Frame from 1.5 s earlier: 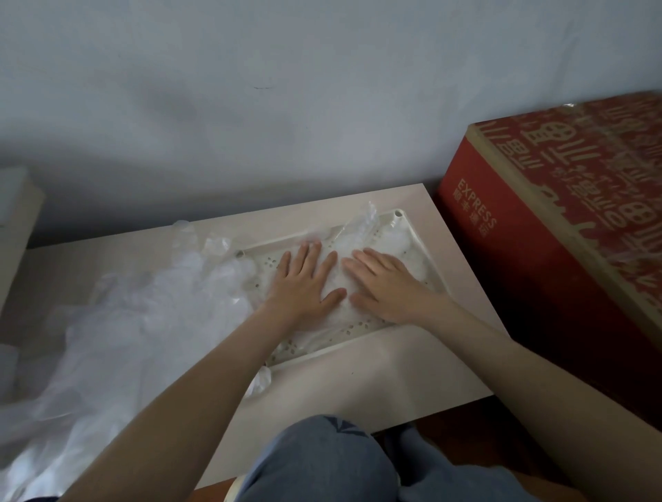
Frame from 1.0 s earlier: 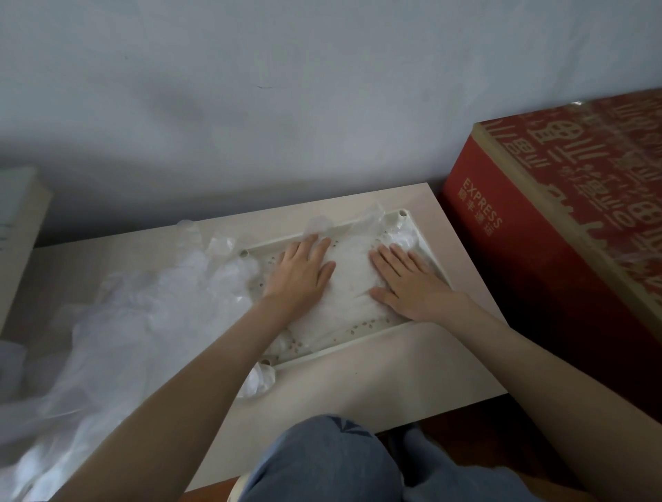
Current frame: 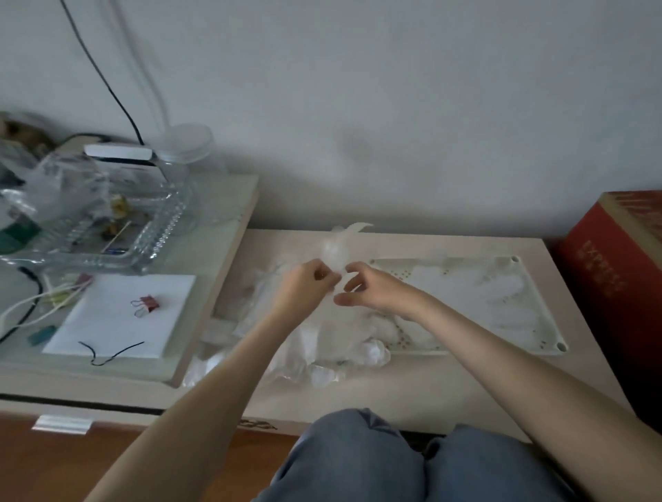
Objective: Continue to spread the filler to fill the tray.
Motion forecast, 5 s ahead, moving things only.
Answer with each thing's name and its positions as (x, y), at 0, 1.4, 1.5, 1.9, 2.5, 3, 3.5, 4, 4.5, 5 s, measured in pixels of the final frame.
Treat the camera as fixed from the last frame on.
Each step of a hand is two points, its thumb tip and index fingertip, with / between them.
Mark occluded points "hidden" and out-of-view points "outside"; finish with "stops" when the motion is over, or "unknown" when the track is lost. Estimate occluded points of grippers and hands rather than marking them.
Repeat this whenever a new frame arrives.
clear disposable plastic glove: (329, 295) (447, 280) (456, 280) (468, 290) (462, 300) (455, 298) (463, 301) (466, 298) stops
left hand: (337, 271)/(332, 280) (409, 287)/(421, 286) (419, 278)/(427, 283) (432, 257)/(438, 274) (442, 270)/(446, 275) (423, 263)/(419, 277) (458, 297)/(447, 282) (450, 300)/(445, 271) stops
right hand: (330, 298)/(341, 269) (479, 269)/(479, 271) (484, 274)/(484, 272) (511, 272)/(510, 264) (481, 288)/(488, 268) (482, 275)/(485, 275) (483, 281)/(481, 284) (520, 254)/(533, 241) (482, 306)/(497, 311) (533, 283)/(520, 278)

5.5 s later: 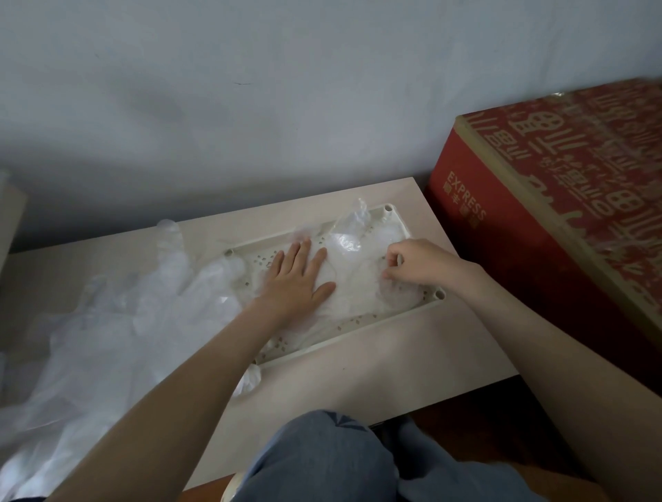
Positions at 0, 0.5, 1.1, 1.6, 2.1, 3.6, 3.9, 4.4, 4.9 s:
clear disposable plastic glove: (350, 271) (351, 272) (352, 272) (348, 275) (352, 274) (337, 270) (334, 273) (342, 272) (303, 297)
left hand: (331, 279)/(322, 243) (331, 279)/(321, 243) (331, 275)/(318, 242) (334, 278)/(319, 240) (334, 280)/(320, 240) (335, 280)/(318, 236) (335, 281)/(316, 237) (330, 273)/(315, 239) (246, 269)/(228, 255)
right hand: (381, 272)/(394, 272) (407, 268)/(403, 265) (401, 253)/(400, 251) (368, 288)/(365, 280) (406, 236)/(406, 232) (353, 230)/(354, 203) (338, 300)/(332, 257) (371, 253)/(372, 234) (321, 254)/(311, 227)

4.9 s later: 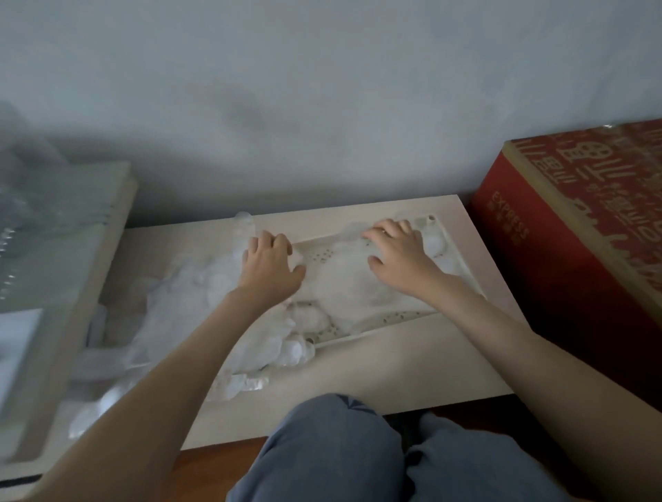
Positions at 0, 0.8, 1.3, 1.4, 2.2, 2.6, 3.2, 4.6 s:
clear disposable plastic glove: hidden (209, 322) (211, 319) (217, 313) (307, 273) (354, 277) (372, 280) (365, 280)
left hand: (303, 260)/(287, 247) (172, 315)/(136, 290) (195, 270)/(198, 280) (220, 248)/(225, 257) (283, 243)/(283, 256) (342, 241)/(337, 252) (356, 235)/(365, 246) (341, 244)/(348, 259)
right hand: (370, 253)/(362, 229) (255, 288)/(236, 270) (235, 292)/(230, 264) (217, 296)/(230, 255) (322, 234)/(315, 228) (373, 228)/(370, 229) (384, 267)/(397, 229) (368, 225)/(375, 238)

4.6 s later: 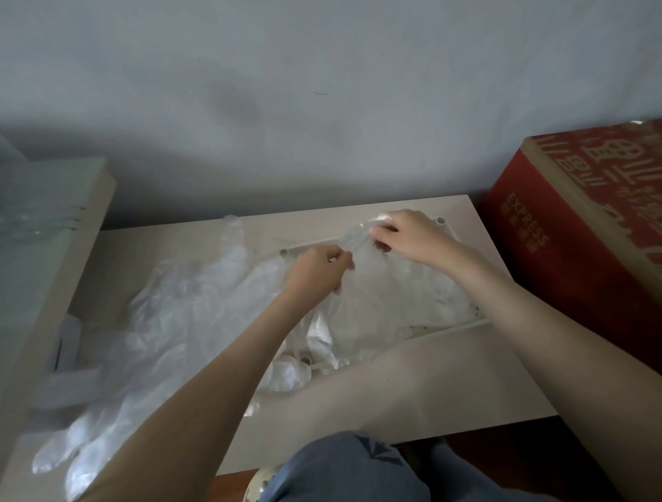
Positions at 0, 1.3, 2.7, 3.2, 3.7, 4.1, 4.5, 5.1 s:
clear disposable plastic glove: (370, 290) (380, 291) (384, 291) (380, 288) (384, 287) (390, 284) (376, 287) (362, 287)
left hand: (345, 252)/(352, 268) (365, 281)/(360, 252) (365, 298)/(357, 257) (365, 296)/(361, 252) (374, 283)/(363, 255) (375, 296)/(366, 251) (367, 300)/(367, 254) (366, 287)/(352, 249)
right hand: (376, 231)/(383, 245) (375, 242)/(388, 251) (391, 246)/(385, 235) (378, 329)/(397, 302) (399, 285)/(411, 295) (436, 286)/(443, 280) (372, 297)/(362, 272) (364, 270)/(373, 240)

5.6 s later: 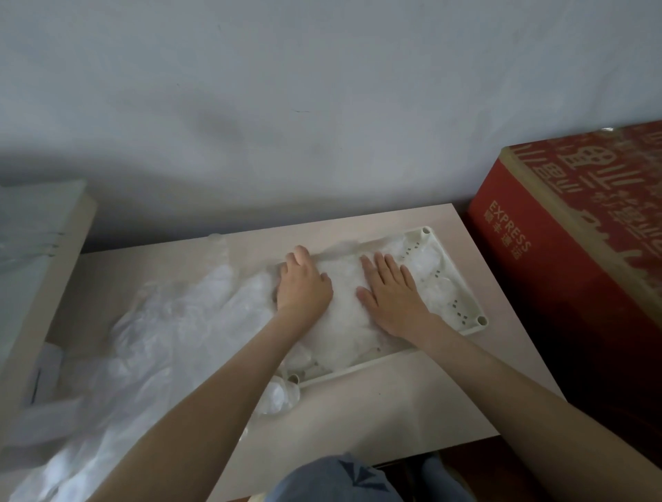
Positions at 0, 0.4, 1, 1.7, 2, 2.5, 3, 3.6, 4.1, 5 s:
clear disposable plastic glove: (346, 305) (350, 308) (356, 301) (371, 292) (373, 294) (374, 293) (379, 296) (387, 297) stops
left hand: (321, 272)/(306, 256) (325, 279)/(312, 265) (340, 267)/(334, 261) (351, 257)/(346, 260) (347, 263)/(342, 270) (339, 252)/(336, 259) (348, 250)/(343, 263) (371, 262)/(359, 246) (375, 302)/(364, 260) (367, 290)/(354, 261)
right hand: (361, 285)/(367, 253) (367, 289)/(366, 258) (380, 269)/(368, 266) (382, 245)/(377, 250) (388, 248)/(384, 257) (386, 257)/(381, 261) (399, 250)/(401, 270) (398, 257)/(409, 270) (421, 256)/(421, 249) (434, 260)/(438, 232)

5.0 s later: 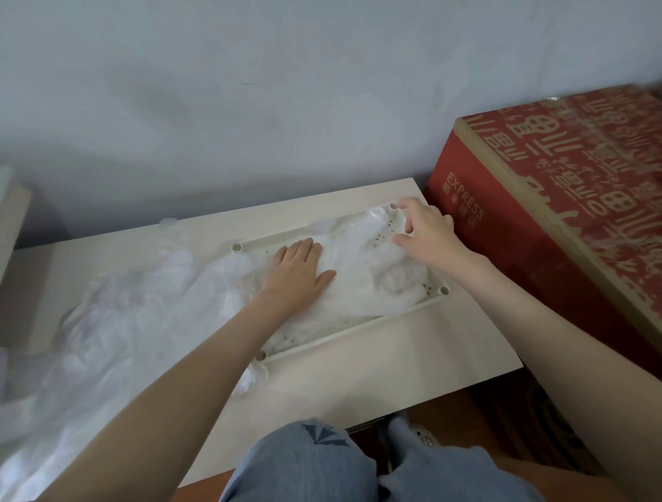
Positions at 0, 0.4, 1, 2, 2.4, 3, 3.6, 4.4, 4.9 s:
clear disposable plastic glove: (354, 271) (350, 276) (352, 275) (352, 271) (354, 269) (354, 268) (354, 270) (339, 270) (337, 269)
left hand: (331, 266)/(318, 239) (341, 280)/(327, 240) (351, 275)/(332, 247) (335, 254)/(326, 222) (343, 263)/(334, 223) (344, 259)/(331, 225) (340, 261)/(323, 227) (312, 262)/(313, 245) (329, 272)/(314, 253)
right hand: (394, 233)/(397, 205) (360, 301)/(349, 249) (378, 280)/(350, 267) (385, 264)/(376, 255) (370, 287)/(376, 280) (374, 290)/(379, 285) (379, 268)/(378, 260) (341, 291)/(327, 280) (348, 244)/(339, 209)

